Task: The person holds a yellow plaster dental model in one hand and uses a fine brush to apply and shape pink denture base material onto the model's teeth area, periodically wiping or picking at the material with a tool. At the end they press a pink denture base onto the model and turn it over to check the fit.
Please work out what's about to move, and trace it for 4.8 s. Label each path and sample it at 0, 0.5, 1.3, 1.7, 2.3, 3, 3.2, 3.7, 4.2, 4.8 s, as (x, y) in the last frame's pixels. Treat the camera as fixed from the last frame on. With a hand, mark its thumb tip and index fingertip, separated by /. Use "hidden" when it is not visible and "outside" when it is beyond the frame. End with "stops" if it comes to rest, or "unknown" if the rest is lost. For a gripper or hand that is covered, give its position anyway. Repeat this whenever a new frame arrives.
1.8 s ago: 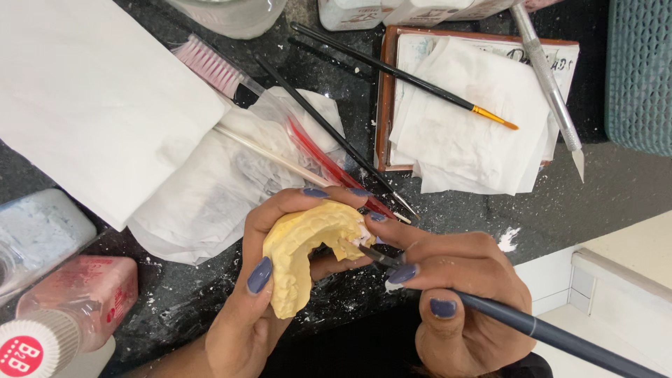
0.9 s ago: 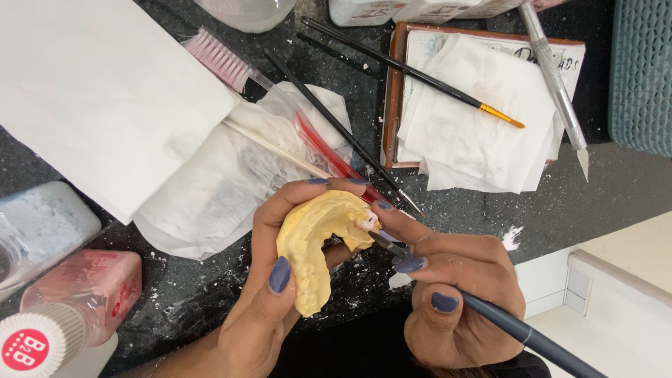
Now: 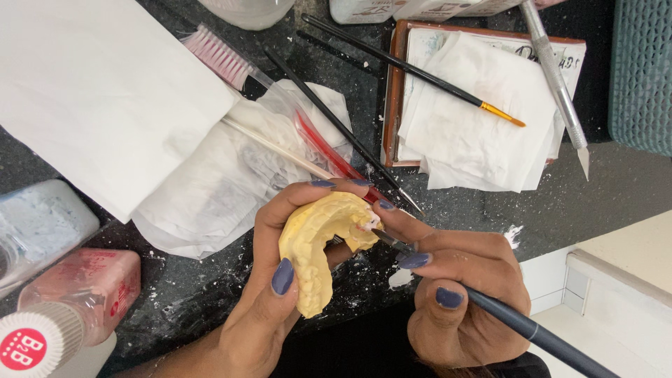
fine brush with thick blue-grey handle: (494, 307) (497, 309) (496, 311) (514, 302) (495, 336) (475, 317) (470, 316) (462, 320) (464, 319) (457, 321)
left hand: (289, 260)/(326, 187) (290, 266)/(329, 189) (288, 264)/(330, 192) (280, 250)/(326, 186) (272, 235)/(322, 172) (286, 258)/(326, 184) (285, 255)/(325, 184) (290, 258)/(325, 182) (290, 259)/(326, 184) (297, 260)/(325, 188)
right hand: (447, 287)/(429, 261) (451, 286)/(433, 260) (453, 286)/(432, 264) (477, 284)/(455, 264) (453, 305)/(459, 297) (431, 291)/(449, 273) (428, 294)/(444, 277) (423, 295)/(437, 280) (425, 295)/(435, 284) (423, 300)/(436, 277)

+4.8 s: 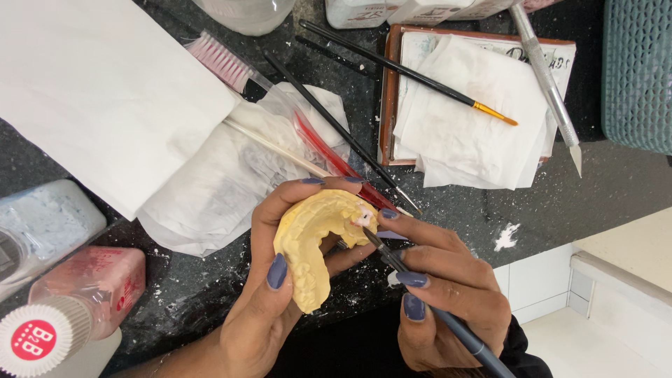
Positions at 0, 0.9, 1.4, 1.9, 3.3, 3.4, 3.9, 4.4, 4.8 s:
fine brush with thick blue-grey handle: (445, 317) (442, 318) (444, 320) (451, 319) (459, 325) (465, 327) (471, 326) stops
left hand: (284, 253)/(316, 185) (286, 256)/(315, 185) (285, 257)/(317, 187) (282, 253)/(318, 189) (277, 256)/(319, 193) stops
right hand: (411, 297)/(425, 274) (407, 293)/(419, 273) (410, 295)/(421, 275) (415, 295)/(428, 275) (422, 301)/(427, 285) (430, 302)/(439, 287) (433, 298)/(444, 290) (436, 303)/(448, 295) (430, 306)/(445, 292)

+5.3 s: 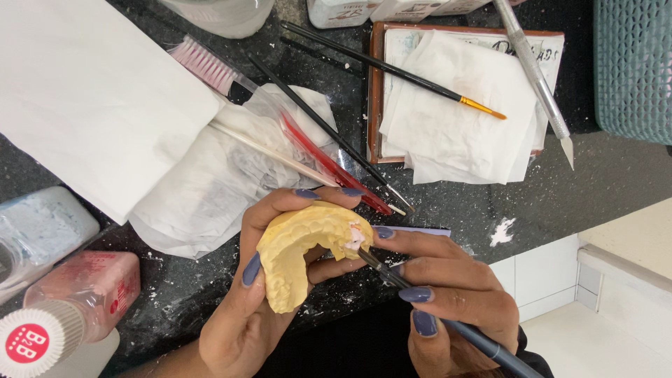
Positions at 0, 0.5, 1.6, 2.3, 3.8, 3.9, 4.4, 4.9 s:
yellow plaster dental model: (302, 238) (304, 239) (305, 232) (305, 231) (303, 229) (308, 232) (289, 230) (194, 194)
fine brush with thick blue-grey handle: (455, 324) (463, 325) (471, 332) (469, 326) (526, 215) (530, 227) (503, 216) (439, 293)
left hand: (261, 261)/(306, 196) (261, 257)/(309, 196) (257, 247)/(314, 180) (259, 238)/(321, 186) (253, 220)/(335, 182) (255, 231)/(334, 186) (244, 285)/(301, 155) (180, 281)/(192, 111)
right hand: (418, 303)/(430, 292) (425, 303)/(439, 286) (431, 301)/(442, 285) (428, 298)/(436, 279) (504, 212)/(492, 181) (511, 221)/(504, 193) (461, 196)/(468, 177) (382, 281)/(374, 270)

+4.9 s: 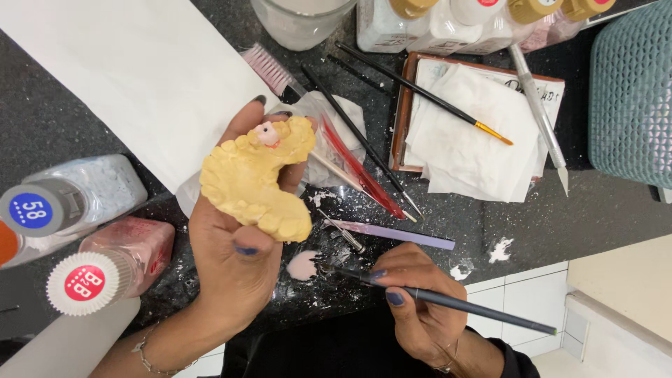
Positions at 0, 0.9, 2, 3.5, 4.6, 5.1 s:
yellow plaster dental model: (252, 178) (282, 180) (296, 171) (359, 258) (356, 256) (352, 253)
fine brush with thick blue-grey handle: (441, 299) (437, 300) (433, 293) (475, 310) (531, 301) (517, 296)
left hand: (250, 240)/(249, 112) (319, 231)/(280, 114) (331, 226)/(280, 107) (372, 313)/(363, 212) (365, 320)/(378, 206) (339, 276)/(382, 202)
right hand: (390, 284)/(383, 274) (390, 281)/(384, 271) (386, 281)/(379, 269) (454, 295)/(478, 289) (504, 289)/(508, 278) (485, 285)/(485, 278)

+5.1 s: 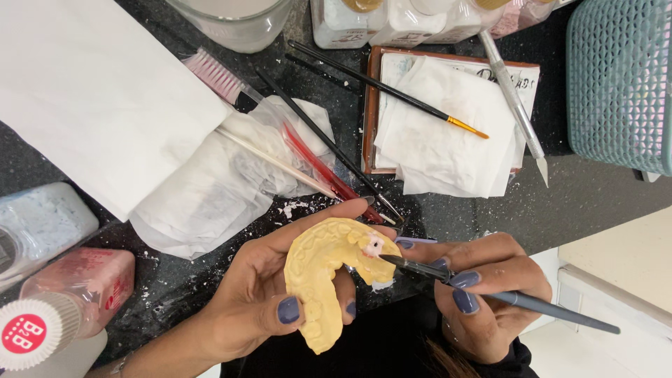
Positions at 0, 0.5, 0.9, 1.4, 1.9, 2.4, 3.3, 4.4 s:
yellow plaster dental model: (323, 267) (325, 268) (322, 255) (319, 258) (323, 230) (320, 211) (343, 235) (344, 235)
fine brush with thick blue-grey handle: (499, 295) (497, 300) (495, 300) (484, 310) (464, 305) (450, 296) (438, 302) (420, 312)
left hand: (303, 300)/(356, 206) (300, 300)/(357, 208) (294, 286)/(343, 197) (278, 295)/(342, 192) (338, 275)/(315, 170) (283, 219)/(302, 157) (311, 266)/(318, 184) (309, 266)/(310, 185)
right hand: (466, 286)/(466, 277) (454, 285)/(463, 284) (483, 299)/(467, 283) (471, 310)/(470, 288) (453, 297)/(456, 284) (439, 289)/(445, 274) (431, 295)/(441, 285) (413, 300)/(428, 293)

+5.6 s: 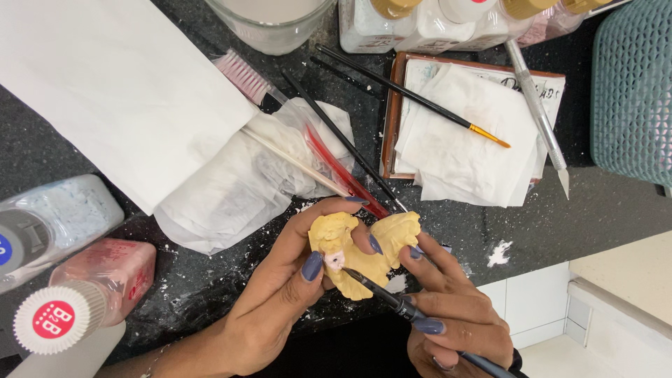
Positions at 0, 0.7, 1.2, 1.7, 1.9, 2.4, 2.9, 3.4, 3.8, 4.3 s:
yellow plaster dental model: (362, 256) (365, 281) (369, 296) (370, 300) (370, 300) (370, 301) (372, 303) stops
fine brush with thick blue-grey handle: (445, 337) (502, 336) (474, 349) (467, 349) (467, 349) (463, 351) (456, 355) (460, 357) (461, 354) (468, 355)
left hand: (315, 261)/(351, 207) (343, 264)/(369, 227) (357, 282)/(381, 246) (356, 286)/(381, 250) (357, 287)/(381, 250) (357, 287)/(381, 251) stops
right hand: (439, 342)/(439, 315) (509, 334)/(499, 308) (426, 336)/(479, 321) (425, 336)/(477, 324) (419, 336)/(451, 331) (423, 341)/(459, 330) (435, 342)/(456, 337) (433, 342)/(460, 341) (431, 346)/(482, 332) (434, 347)/(479, 334)

